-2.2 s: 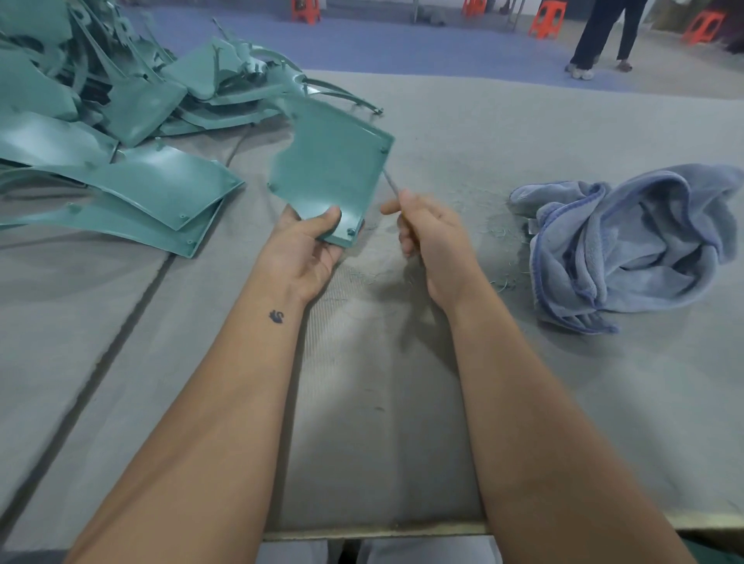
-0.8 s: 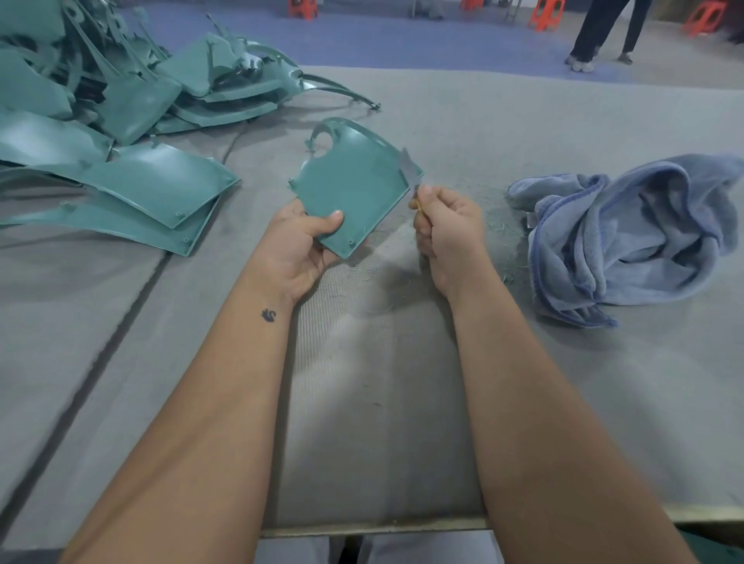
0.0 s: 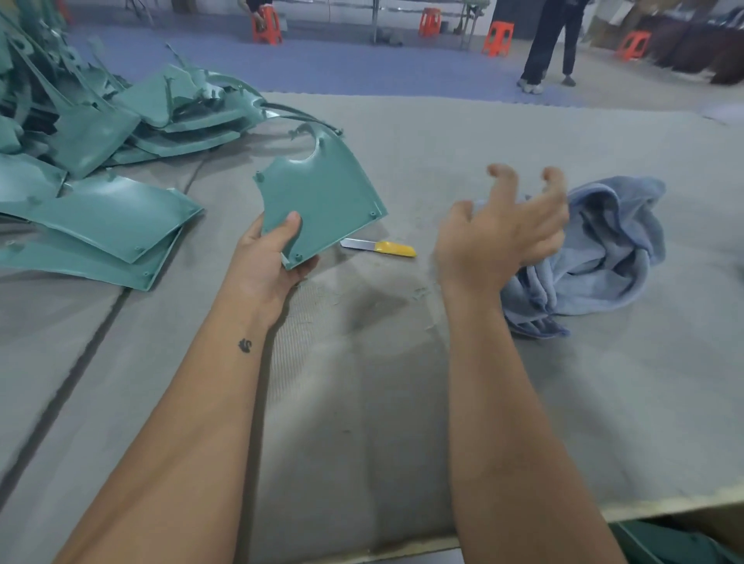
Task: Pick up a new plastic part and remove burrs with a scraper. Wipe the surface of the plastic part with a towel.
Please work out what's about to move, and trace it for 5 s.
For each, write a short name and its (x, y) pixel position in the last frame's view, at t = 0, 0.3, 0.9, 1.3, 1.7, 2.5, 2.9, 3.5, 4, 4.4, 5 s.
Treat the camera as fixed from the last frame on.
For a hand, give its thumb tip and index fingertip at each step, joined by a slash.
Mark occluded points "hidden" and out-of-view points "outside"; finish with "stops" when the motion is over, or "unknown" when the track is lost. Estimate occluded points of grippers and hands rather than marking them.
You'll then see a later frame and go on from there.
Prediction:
green plastic part with curved arm: (320, 200) (322, 200) (321, 204) (322, 203) (322, 200) (317, 189) (347, 202) (315, 203) (308, 185) (351, 200) (342, 227)
blue-grey towel: (595, 250) (578, 251) (526, 247) (516, 234) (488, 237) (462, 249) (469, 249) (461, 241) (457, 251) stops
left hand: (298, 216)/(300, 202) (299, 218)/(302, 203) (298, 219)/(301, 206) (299, 219)/(300, 206) (309, 218)/(313, 202) (302, 211)/(307, 196) (326, 218)/(332, 203) (296, 213)/(295, 204) (290, 204)/(286, 188) (330, 221)/(332, 203) (322, 229)/(324, 221)
right hand: (474, 209)/(492, 174) (502, 225)/(557, 194) (439, 208)/(452, 184) (489, 206)/(504, 209) (388, 212)/(387, 215) (361, 216)/(375, 195) (405, 202)/(399, 220) (388, 206)/(390, 205) (399, 209)/(400, 216) (411, 181)/(401, 204) (387, 198)/(385, 215)

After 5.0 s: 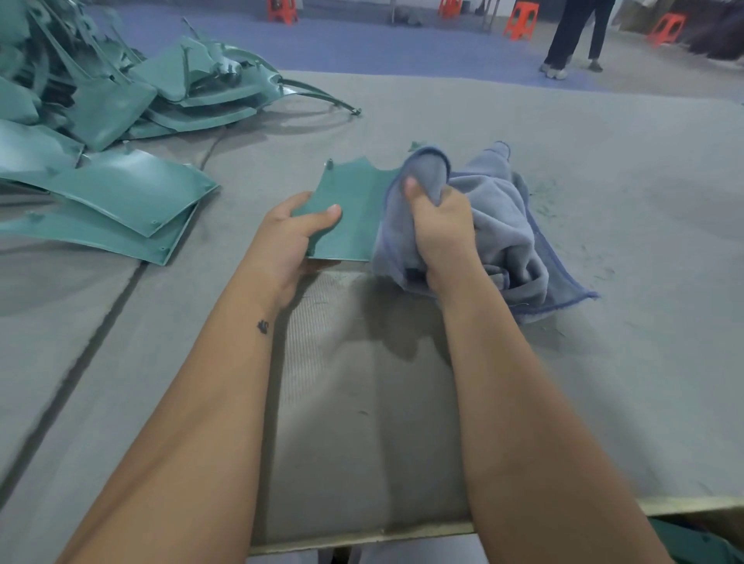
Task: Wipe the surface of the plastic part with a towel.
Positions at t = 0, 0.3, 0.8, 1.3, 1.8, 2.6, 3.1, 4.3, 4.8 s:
green plastic part with curved arm: (360, 207) (359, 175) (329, 176) (335, 194) (326, 216) (335, 196) (312, 171) (329, 153) (359, 186)
blue-grey towel: (488, 233) (484, 235) (470, 235) (483, 237) (502, 236) (489, 235) (467, 232) (470, 235) (490, 241)
left hand: (340, 208)/(343, 199) (313, 187)/(324, 184) (350, 205)/(345, 181) (345, 230)/(350, 199) (312, 249)/(328, 210) (343, 223)/(341, 200) (337, 191)/(334, 182) (344, 219)/(343, 194) (373, 251)/(377, 223)
right hand: (408, 178)/(404, 196) (412, 181)/(409, 184) (394, 177)/(378, 199) (423, 180)/(403, 191) (456, 180)/(433, 193) (432, 178)/(405, 195) (371, 186)/(369, 202) (369, 209)/(379, 221) (426, 178)/(420, 219)

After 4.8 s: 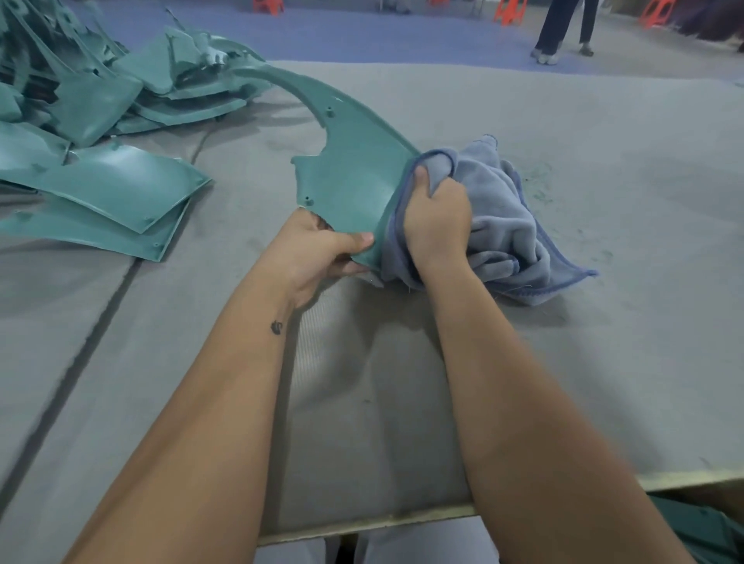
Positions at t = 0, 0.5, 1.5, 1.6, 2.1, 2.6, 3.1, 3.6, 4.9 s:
green plastic part with curved arm: (355, 174) (333, 206) (309, 223) (313, 228) (308, 234) (285, 188) (296, 191) (307, 143) (296, 206)
blue-grey towel: (488, 227) (491, 223) (466, 221) (464, 220) (456, 221) (458, 222) (484, 213) (468, 220) (490, 221)
left hand: (371, 240)/(374, 211) (316, 199)/(326, 186) (267, 155)/(303, 135) (260, 154)/(310, 133) (298, 162)/(343, 165) (232, 162)/(270, 129) (235, 156)/(251, 132) (259, 172)/(272, 155) (272, 182)/(249, 152)
right hand: (422, 165)/(417, 207) (439, 166)/(437, 154) (304, 199)/(310, 160) (314, 206)/(299, 187) (295, 188)/(292, 154) (319, 250)/(335, 264) (399, 170)/(410, 129) (367, 189)/(351, 190) (464, 152)/(450, 141)

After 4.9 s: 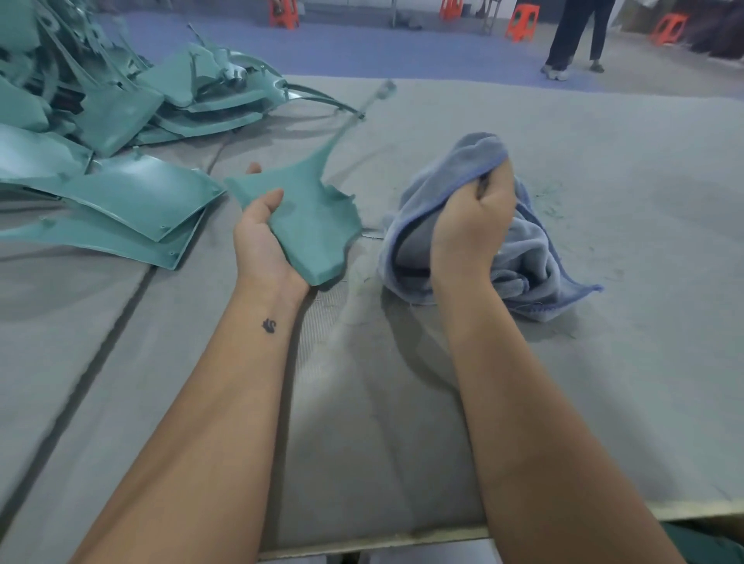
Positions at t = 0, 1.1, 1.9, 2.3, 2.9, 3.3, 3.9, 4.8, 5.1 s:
green plastic part with curved arm: (308, 219) (318, 214) (326, 238) (347, 257) (345, 254) (348, 230) (304, 176) (268, 200) (275, 194)
blue-grey towel: (500, 238) (465, 235) (462, 231) (468, 234) (469, 234) (481, 233) (462, 236) (458, 240) (466, 240)
left hand: (285, 195)/(264, 165) (319, 178)/(327, 149) (305, 163)/(352, 150) (336, 157)/(369, 185) (314, 160)/(366, 176) (343, 189)/(360, 204) (255, 169)/(330, 174) (251, 182)/(304, 171) (248, 178)/(305, 162)
right hand: (475, 170)/(462, 160) (323, 197)/(350, 162) (333, 188)/(326, 146) (353, 180)/(324, 182) (324, 183)/(302, 177) (357, 185)/(393, 159) (283, 231)/(283, 197) (308, 220)/(294, 212) (329, 220)/(319, 214)

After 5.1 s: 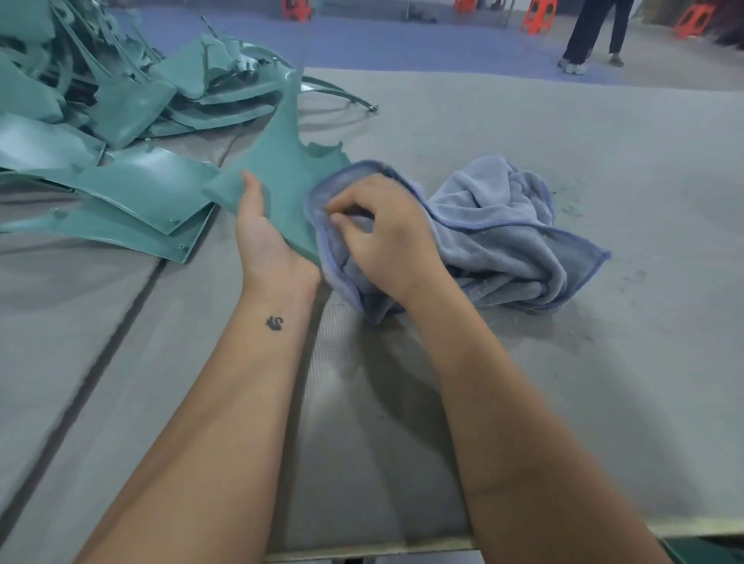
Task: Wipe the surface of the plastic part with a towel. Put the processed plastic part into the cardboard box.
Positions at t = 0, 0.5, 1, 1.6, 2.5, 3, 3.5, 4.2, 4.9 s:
green plastic part with curved arm: (285, 186) (302, 176) (330, 171) (357, 197) (380, 201) (402, 212) (303, 180) (377, 250) (741, 307)
blue-grey towel: (482, 236) (478, 237) (490, 238) (499, 235) (507, 230) (497, 230) (498, 235) (535, 259) (535, 259)
left hand: (258, 169)/(316, 154) (268, 168)/(336, 163) (313, 168)/(334, 164) (349, 181)/(362, 176) (385, 212)/(396, 190) (396, 226)/(408, 209) (289, 172)/(281, 156) (363, 220)/(379, 235) (726, 274)/(731, 227)
right hand: (340, 214)/(329, 208) (326, 218)/(356, 183) (415, 176)/(402, 186) (402, 173)/(417, 188) (445, 155)/(445, 156) (548, 168)/(511, 173) (427, 177)/(435, 169) (495, 167)/(476, 183) outside

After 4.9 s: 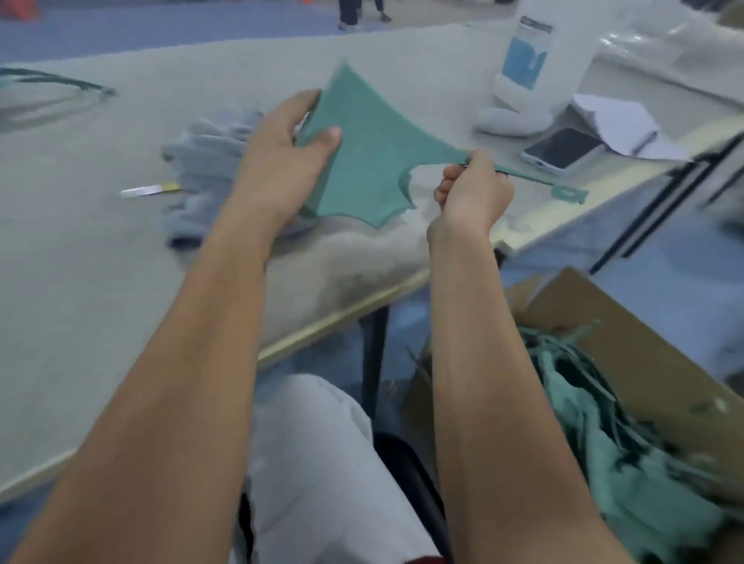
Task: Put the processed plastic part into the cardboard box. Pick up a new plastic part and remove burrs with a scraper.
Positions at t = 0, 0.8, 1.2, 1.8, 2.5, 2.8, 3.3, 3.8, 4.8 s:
green plastic part with curved arm: (366, 151) (585, 395) hidden hidden hidden hidden hidden hidden hidden
yellow-handled scraper knife: (156, 190) (156, 190) (156, 190) (156, 190) (156, 190) (158, 191) (159, 194) (130, 158) (140, 174)
green plastic part with curved arm: outside outside outside outside outside outside outside outside (87, 166)
left hand: (332, 128)/(332, 99) (557, 403)/(558, 365) (592, 329)/(623, 328) (118, 142)/(120, 136) outside outside outside outside (41, 184)/(26, 166)
right hand: (464, 166)/(464, 170) (671, 449)/(678, 449) (619, 335)/(620, 313) (145, 135)/(113, 134) (149, 165)/(122, 156) (174, 193)/(174, 201) (175, 197)/(174, 202) (116, 156)/(118, 157) (128, 149)/(108, 168)

